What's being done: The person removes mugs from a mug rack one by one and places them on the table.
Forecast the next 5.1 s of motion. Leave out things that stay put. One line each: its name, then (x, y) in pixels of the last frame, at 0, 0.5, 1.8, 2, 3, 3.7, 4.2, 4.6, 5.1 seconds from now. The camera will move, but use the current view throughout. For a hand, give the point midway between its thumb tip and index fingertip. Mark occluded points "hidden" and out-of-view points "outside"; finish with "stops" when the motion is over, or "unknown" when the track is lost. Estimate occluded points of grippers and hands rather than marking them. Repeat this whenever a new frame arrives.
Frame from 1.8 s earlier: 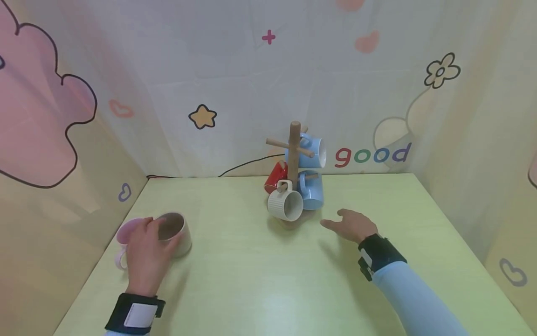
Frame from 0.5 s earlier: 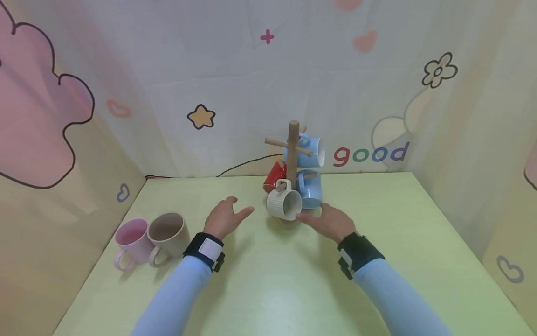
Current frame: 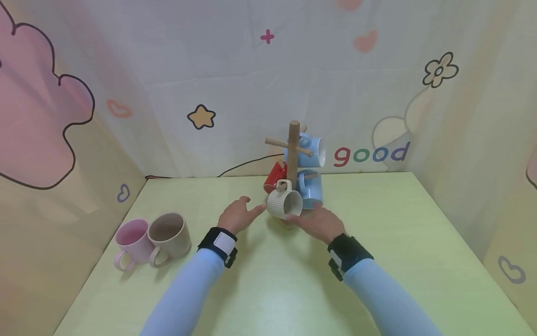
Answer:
white ribbed mug: (284, 203) (284, 203) (285, 202) (286, 202) (285, 204) (281, 212) (282, 217) (283, 220) (285, 223)
left hand: (261, 201) (269, 201) (265, 200) (265, 200) (260, 197) (259, 193) (263, 190) (269, 192) (275, 200)
right hand: (300, 209) (291, 203) (291, 201) (292, 202) (294, 203) (289, 209) (289, 213) (290, 215) (291, 219)

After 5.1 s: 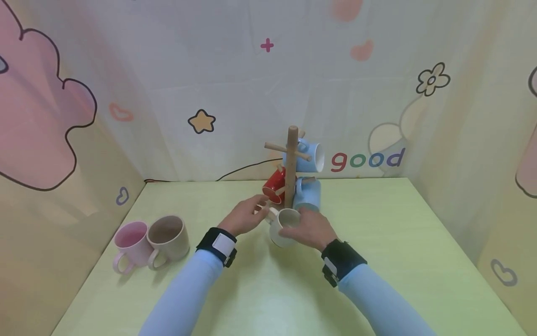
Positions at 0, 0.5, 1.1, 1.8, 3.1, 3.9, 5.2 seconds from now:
white ribbed mug: (284, 226) (285, 228) (286, 233) (288, 238) (284, 227) (264, 217) (236, 218)
left hand: (273, 203) (281, 215) (281, 229) (279, 237) (273, 230) (257, 225) (236, 229)
right hand: (290, 222) (291, 225) (291, 230) (291, 234) (292, 224) (314, 218) (327, 230)

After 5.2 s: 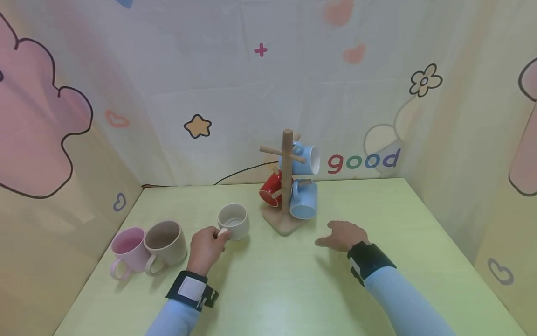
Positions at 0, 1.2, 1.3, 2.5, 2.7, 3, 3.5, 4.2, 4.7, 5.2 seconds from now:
white ribbed mug: (233, 221) (207, 236) (207, 236) (204, 240) stops
left hand: (233, 232) (213, 247) (212, 247) (208, 249) (206, 245) (207, 235) (235, 212) (257, 210) stops
right hand: (323, 231) (322, 231) (322, 231) (320, 231) (320, 231) (321, 230) (317, 221) (300, 212) (284, 205) (275, 199)

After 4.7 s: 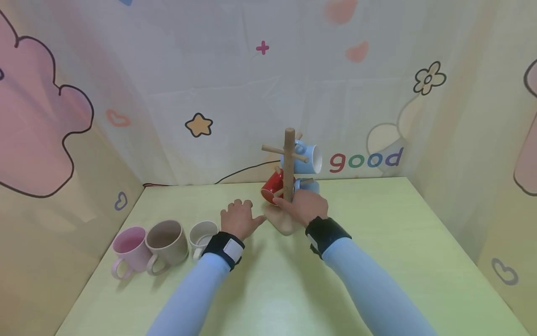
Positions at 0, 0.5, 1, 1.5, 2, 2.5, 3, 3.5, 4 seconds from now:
wooden mug rack: (289, 176) (289, 176) (289, 176) (289, 175) (290, 177) (293, 178) (297, 179) (300, 180) (303, 181)
right hand: (286, 204) (277, 198) (278, 198) (278, 198) (285, 202) (294, 205) (302, 202) (310, 202) (315, 198)

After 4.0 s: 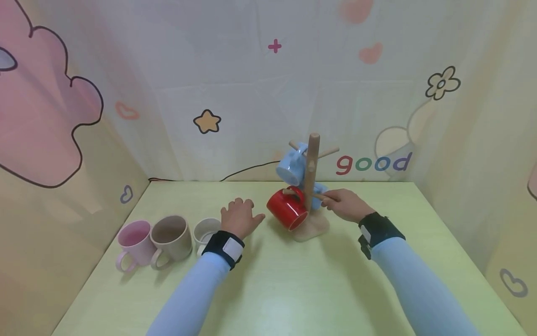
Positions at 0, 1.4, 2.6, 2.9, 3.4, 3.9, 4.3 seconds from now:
right hand: (322, 200) (326, 195) (322, 167) (317, 169) (320, 172) (319, 168) (321, 162)

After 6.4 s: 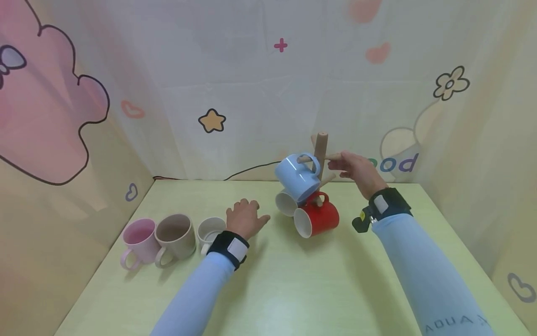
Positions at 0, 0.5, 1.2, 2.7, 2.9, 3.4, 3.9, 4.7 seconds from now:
left hand: (268, 210) (267, 210) (268, 210) (268, 207) (266, 206) (267, 194) (275, 182) (292, 172)
right hand: (334, 157) (334, 154) (331, 152) (331, 151) (336, 156) (348, 185) (344, 204) (344, 213)

